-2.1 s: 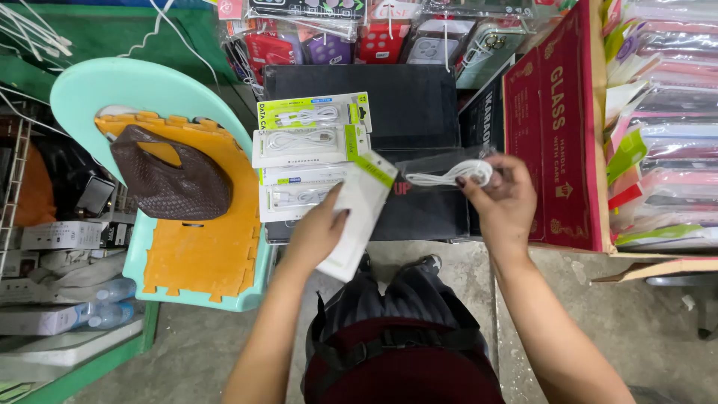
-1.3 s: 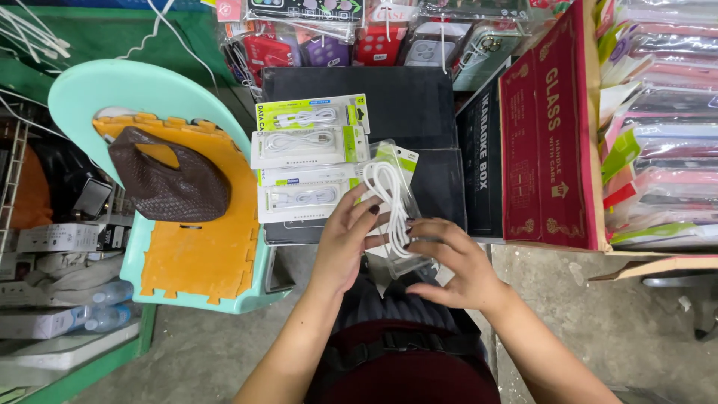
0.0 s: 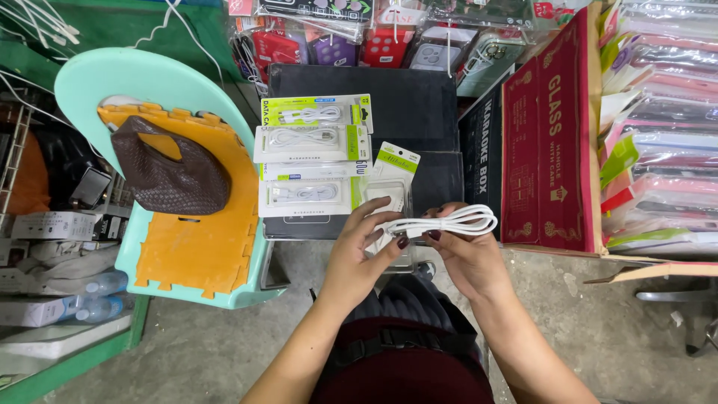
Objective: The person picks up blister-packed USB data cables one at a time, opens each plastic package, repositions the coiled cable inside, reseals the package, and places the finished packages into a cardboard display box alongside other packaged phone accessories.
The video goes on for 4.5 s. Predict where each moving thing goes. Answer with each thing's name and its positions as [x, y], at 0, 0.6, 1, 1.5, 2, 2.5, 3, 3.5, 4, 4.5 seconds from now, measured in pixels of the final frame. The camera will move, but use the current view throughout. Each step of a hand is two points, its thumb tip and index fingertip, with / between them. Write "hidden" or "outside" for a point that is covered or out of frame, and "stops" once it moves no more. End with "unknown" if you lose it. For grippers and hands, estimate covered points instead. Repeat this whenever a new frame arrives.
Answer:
white and green backing card: [385, 195] [385, 195] [385, 195] [385, 195] [385, 195] [385, 195] [385, 195] [385, 195] [387, 200] [411, 212]
clear plastic blister tray: [388, 222] [392, 222] [375, 208] [393, 208] [383, 213] [388, 230] [403, 228] [436, 211] [463, 203] [453, 205]
coiled white USB cable: [440, 224] [426, 219] [412, 213] [413, 211] [414, 223] [434, 203] [400, 216] [440, 214] [459, 208] [451, 210]
left hand: [402, 243]/[400, 217] [392, 235]/[394, 223] [379, 222]/[381, 217] [403, 234]/[402, 226] [391, 224]/[389, 219] [375, 216]/[383, 187] [391, 227]/[379, 171] [376, 204]/[383, 176] [366, 243]/[350, 220] [371, 243]/[364, 225]
right hand: [442, 234]/[443, 214] [445, 218]/[441, 213] [416, 239]/[413, 219] [411, 235]/[426, 215] [418, 240]/[432, 228] [433, 226]/[449, 206] [410, 235]/[415, 213] [441, 232]/[445, 207] [479, 226]/[483, 212] [475, 224]/[477, 212]

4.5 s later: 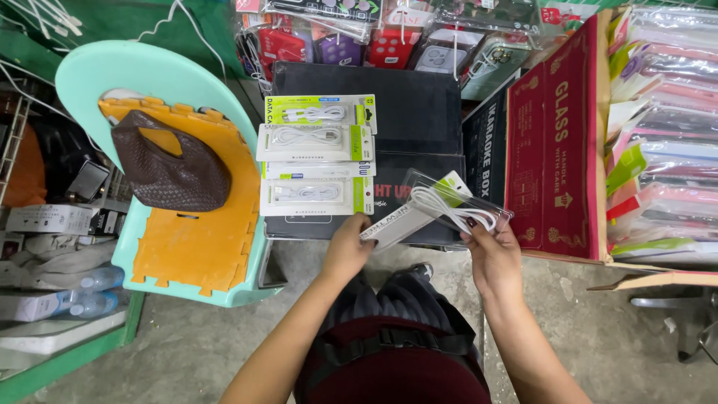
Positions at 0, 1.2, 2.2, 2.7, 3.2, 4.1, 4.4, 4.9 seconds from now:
white and green backing card: [413, 212] [339, 222] [398, 212] [395, 216] [400, 222] [407, 226] [412, 190] [625, 204]
clear plastic blister tray: [455, 205] [441, 221] [434, 217] [410, 219] [400, 227] [401, 229] [388, 199] [617, 227]
coiled white USB cable: [453, 211] [438, 223] [434, 217] [414, 221] [400, 228] [401, 232] [385, 200] [618, 226]
left hand: [373, 243]/[366, 224] [284, 209]/[284, 193] [320, 188]/[333, 177] [314, 198]/[337, 188] [363, 229]/[342, 194] [376, 247]/[347, 190] [329, 192]/[324, 171] [392, 187]/[401, 209]
right hand: [478, 225]/[480, 213] [470, 223]/[466, 216] [483, 214]/[463, 200] [473, 215]/[466, 203] [449, 223]/[453, 206] [457, 233]/[450, 217] [477, 231]/[481, 187] [654, 238]/[644, 203]

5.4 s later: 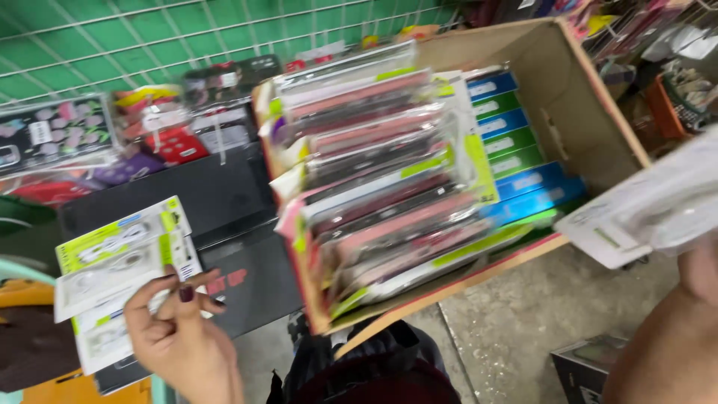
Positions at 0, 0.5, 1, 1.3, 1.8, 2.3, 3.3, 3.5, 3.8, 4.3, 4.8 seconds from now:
white and green backing card: [456, 186] [504, 144] [492, 138] [498, 135] [493, 132] [493, 132] [493, 132] hidden hidden hidden hidden
clear plastic blister tray: [457, 202] [506, 154] [497, 144] [504, 141] [497, 138] [497, 138] [497, 138] hidden hidden hidden hidden
coiled white USB cable: [458, 201] [505, 154] [499, 137] [504, 133] [497, 131] [497, 131] [497, 131] hidden hidden hidden hidden
white and green backing card: [118, 276] [118, 276] [118, 276] [118, 276] [118, 276] [118, 276] [118, 276] [118, 276] [153, 284] [162, 300] [209, 321]
clear plastic blister tray: [110, 275] [110, 275] [110, 275] [110, 275] [110, 275] [110, 275] [110, 275] [110, 275] [144, 286] [150, 305] [213, 338]
coiled white USB cable: [109, 274] [109, 274] [109, 274] [109, 274] [109, 274] [109, 274] [109, 274] [109, 274] [144, 285] [150, 304] [213, 341]
left hand: [188, 292]/[172, 287] [197, 329]/[186, 327] [208, 349]/[200, 350] [215, 351]/[205, 354] [216, 369]/[210, 372] [220, 360]/[213, 359] [242, 322]/[217, 323] [208, 327]/[185, 326] [171, 300]/[149, 273] [200, 325]/[157, 288] [231, 361]/[201, 314]

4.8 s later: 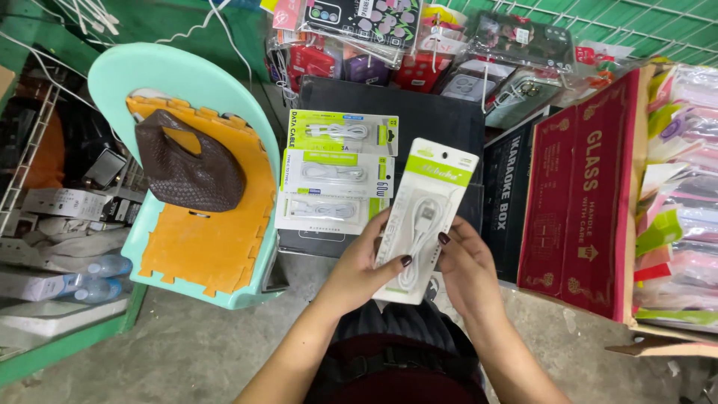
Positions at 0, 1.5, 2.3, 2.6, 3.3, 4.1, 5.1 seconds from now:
white and green backing card: [423, 221] [418, 234] [366, 214] [321, 203] [378, 212] [383, 220] [377, 260]
clear plastic blister tray: [421, 238] [458, 199] [414, 228] [442, 228] [400, 250] [403, 244] [397, 309]
coiled white USB cable: [420, 240] [459, 202] [414, 228] [437, 231] [395, 238] [440, 228] [405, 238]
left hand: [409, 264]/[395, 209] [385, 288]/[397, 231] [359, 224]/[365, 201] [309, 204]/[314, 189] [353, 204]/[367, 192] [386, 230]/[374, 208] [383, 238]/[380, 211]
right hand: [448, 237]/[442, 217] [431, 251]/[492, 167] [458, 229]/[455, 221] [480, 231]/[477, 223] [420, 284]/[422, 277] [436, 234]/[439, 218] [420, 257]/[426, 224]

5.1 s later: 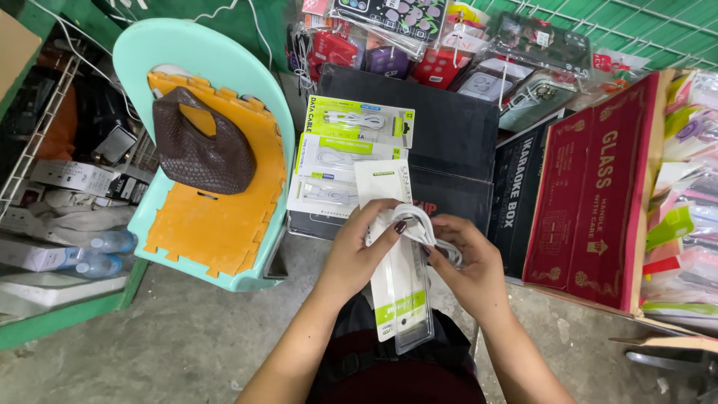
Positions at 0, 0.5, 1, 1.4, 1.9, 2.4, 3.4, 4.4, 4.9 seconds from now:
white and green backing card: [393, 249] [399, 239] [409, 212] [411, 230] [390, 209] [379, 210] [317, 143] [350, 149] [361, 162]
clear plastic blister tray: [411, 297] [422, 288] [428, 234] [427, 246] [440, 245] [424, 237] [417, 249] [408, 239] [404, 237]
coiled white USB cable: [422, 230] [422, 229] [450, 240] [462, 250] [477, 221] [418, 226] [417, 244] [407, 232] [402, 231]
left hand: [397, 231]/[396, 204] [402, 232]/[400, 211] [426, 258]/[429, 238] [437, 273]/[447, 266] [421, 249]/[399, 215] [397, 228]/[376, 200] [312, 154]/[309, 136] [345, 168]/[362, 149] [378, 192]/[399, 153]
right hand: [430, 252]/[439, 220] [427, 238]/[429, 217] [449, 240]/[456, 219] [453, 243]/[456, 225] [485, 225]/[505, 214] [423, 282]/[431, 236] [450, 276]/[442, 249] [439, 258]/[437, 240] [438, 254]/[438, 244]

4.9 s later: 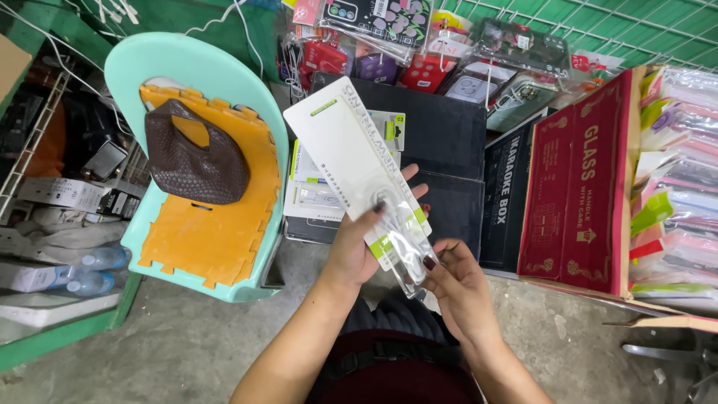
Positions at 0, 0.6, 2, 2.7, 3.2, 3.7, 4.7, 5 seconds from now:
white and green backing card: [357, 172] [382, 188] [462, 259] outside outside outside outside outside
clear plastic blister tray: [401, 244] [409, 260] [452, 263] outside outside outside outside outside
coiled white USB cable: [398, 238] [409, 258] [450, 265] outside outside outside outside outside
left hand: [374, 200]/[393, 162] [388, 209]/[414, 182] [404, 238]/[412, 206] outside outside outside [694, 265]/outside outside
right hand: [434, 259]/[434, 250] [404, 317]/[417, 253] [520, 317]/[525, 272] outside outside outside outside outside

